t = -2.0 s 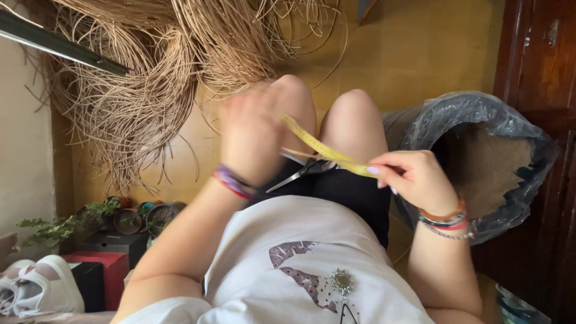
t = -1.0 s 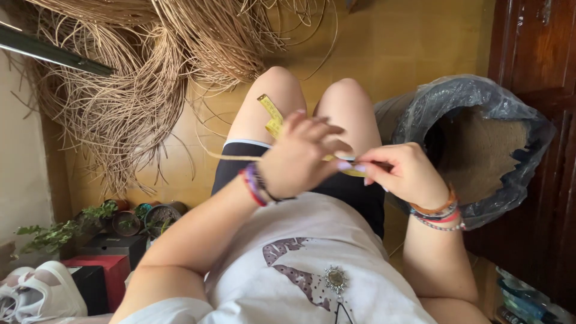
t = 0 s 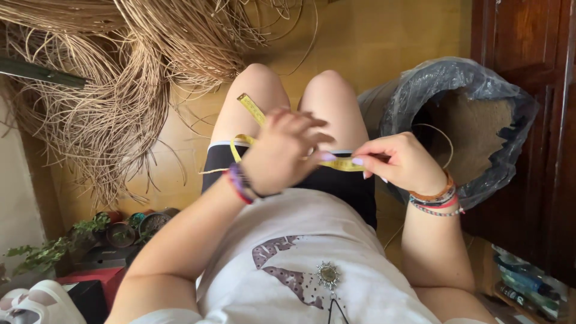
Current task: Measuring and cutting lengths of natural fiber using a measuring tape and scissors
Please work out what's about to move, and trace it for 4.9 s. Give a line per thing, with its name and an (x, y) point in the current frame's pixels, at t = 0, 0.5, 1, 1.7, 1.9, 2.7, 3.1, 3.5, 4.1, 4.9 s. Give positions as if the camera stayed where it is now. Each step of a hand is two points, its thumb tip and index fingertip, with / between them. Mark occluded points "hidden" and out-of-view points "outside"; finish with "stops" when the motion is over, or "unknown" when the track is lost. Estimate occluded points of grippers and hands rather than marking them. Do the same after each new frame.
yellow measuring tape: (340, 164) (341, 159) (339, 159) (307, 141) (307, 134) (303, 144) (284, 160) (289, 155) (291, 139) (274, 134)
black-handled scissors: (278, 163) (278, 163) (278, 163) (278, 163) (287, 159) (328, 145) (322, 146) (321, 147) (288, 181) (277, 174)
tan fiber strands: (342, 154) (341, 151) (340, 151) (317, 115) (314, 114) (319, 118) (327, 124) (307, 128) (309, 118) (266, 99)
left hand: (332, 156)/(330, 145) (328, 152)/(324, 149) (333, 157)/(324, 151) (294, 124)/(297, 123) (294, 125)/(296, 123) (301, 127)/(305, 127) (310, 127)/(325, 96) (303, 137)/(326, 122) (297, 110)/(312, 112) (272, 107)/(275, 108)
right hand: (360, 160)/(354, 163) (365, 156)/(353, 155) (357, 155)/(349, 153) (325, 158)/(315, 155) (304, 152)/(290, 149) (327, 180)/(324, 151) (319, 173)/(317, 154) (325, 178)/(322, 166) (312, 178)/(312, 177) (256, 164)/(278, 126)

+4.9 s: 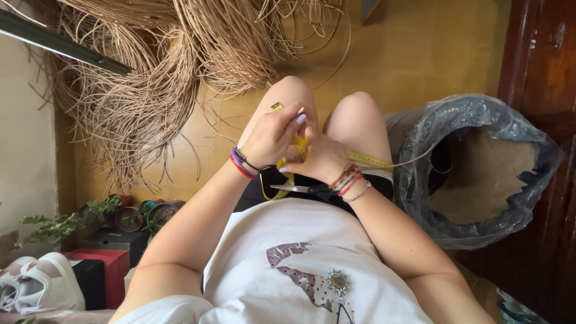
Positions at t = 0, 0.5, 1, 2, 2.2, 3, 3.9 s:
yellow measuring tape: (301, 146) (316, 130) (317, 143) (336, 149) stops
tan fiber strands: (301, 112) (335, 111) (312, 145) (335, 132) (334, 132) (350, 108) (370, 135)
left hand: (306, 120)/(308, 121) (296, 110)/(307, 114) (311, 121)/(312, 126) (345, 139)/(357, 135) (340, 139)/(344, 143) (267, 79)/(195, 37) (376, 178)/(361, 159)
right hand: (279, 172)/(305, 138) (329, 130)/(335, 134) (311, 161)/(330, 128) (342, 146)/(331, 151) (338, 148)/(326, 150) (402, 146)/(404, 143) (370, 166)/(371, 164)

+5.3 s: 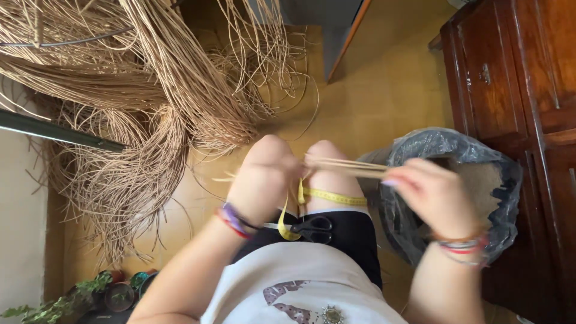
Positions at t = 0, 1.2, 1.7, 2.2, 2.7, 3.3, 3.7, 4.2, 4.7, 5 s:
tan fiber strands: (342, 167) (339, 177) (314, 158) (321, 166) (329, 160) (343, 165) (327, 168) (327, 165) (333, 172) (337, 192)
left hand: (294, 174)/(293, 178) (317, 184)/(316, 178) (299, 166)/(291, 168) (270, 176)/(267, 155) (259, 163)/(245, 165) (265, 172)/(262, 158) (263, 170)/(270, 160) (261, 165)/(256, 158) (255, 185)/(272, 170) (331, 213)/(324, 183)
right hand: (389, 182)/(388, 177) (357, 180)/(357, 177) (343, 178)/(335, 145) (380, 176)/(377, 176) (413, 178)/(411, 177) (399, 183)/(400, 181) (395, 182)/(392, 182) (399, 182)/(394, 183) (393, 187)/(393, 185) (347, 192)/(345, 194)

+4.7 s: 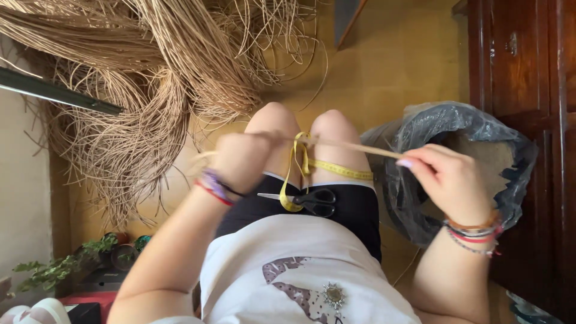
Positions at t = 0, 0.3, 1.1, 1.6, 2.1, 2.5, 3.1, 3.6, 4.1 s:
black-handled scissors: (303, 201) (303, 201) (303, 201) (303, 201) (303, 201) (303, 201) (299, 199) (343, 204) (327, 176)
tan fiber strands: (340, 145) (343, 165) (321, 151) (319, 153) (312, 160) (302, 159) (320, 138) (314, 137) (325, 159)
left hand: (257, 156)/(276, 141) (336, 188)/(331, 155) (263, 149)/(264, 150) (275, 164)/(266, 166) (277, 166)/(271, 169) (260, 157)/(256, 164) (303, 151)/(304, 152) (296, 151)/(300, 162) (314, 168)/(317, 185)
right hand: (403, 162)/(404, 160) (354, 166)/(352, 168) (376, 162)/(372, 161) (365, 161)/(359, 163) (331, 163)/(324, 146) (340, 163)/(338, 168) (320, 200)/(320, 193) (369, 216)/(359, 201) (327, 208)/(323, 184)

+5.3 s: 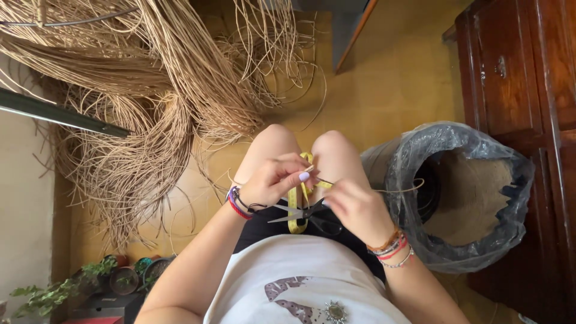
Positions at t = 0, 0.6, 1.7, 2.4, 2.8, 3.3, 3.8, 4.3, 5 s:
tan fiber strands: (320, 180) (323, 143) (325, 162) (351, 187) (340, 154) (344, 149) (342, 158) (354, 179) (348, 158)
left hand: (309, 176)/(314, 187) (325, 144)/(339, 142) (262, 126)/(245, 94) (340, 214)/(340, 180) (262, 156)/(249, 157) (269, 148)/(256, 147) (258, 165)/(267, 158) (315, 188)/(333, 172) (258, 170)/(270, 158)
right hand: (328, 200)/(326, 197) (326, 157)/(319, 175) (359, 170)/(360, 172) (361, 193)/(367, 194) (413, 183)/(417, 186) (431, 181)/(433, 185) (423, 187)/(427, 190) (395, 192)/(397, 191) (432, 185)/(432, 185)

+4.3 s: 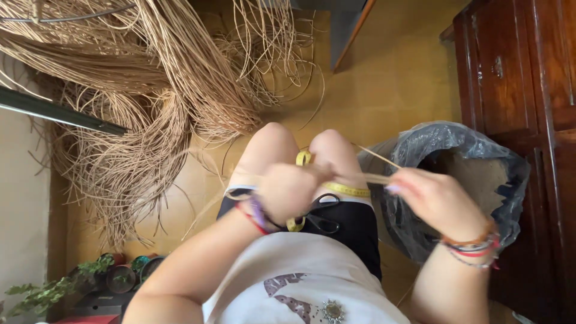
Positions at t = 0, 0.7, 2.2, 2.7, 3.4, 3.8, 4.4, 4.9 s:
tan fiber strands: (353, 176) (347, 156) (343, 175) (340, 181) (327, 179) (327, 185) (335, 181) (330, 181)
left hand: (314, 186)/(332, 169) (256, 168)/(268, 156) (310, 181)/(299, 175) (308, 188)/(305, 181) (290, 183)/(278, 184) (330, 207)/(332, 172) (321, 188)/(319, 184) (311, 189)/(307, 186)
right hand: (393, 190)/(395, 189) (430, 183)/(430, 183) (384, 185)/(380, 181) (367, 187)/(365, 183) (374, 182)/(373, 186) (342, 189)/(338, 188) (354, 180)/(353, 181) (354, 180)/(345, 176)

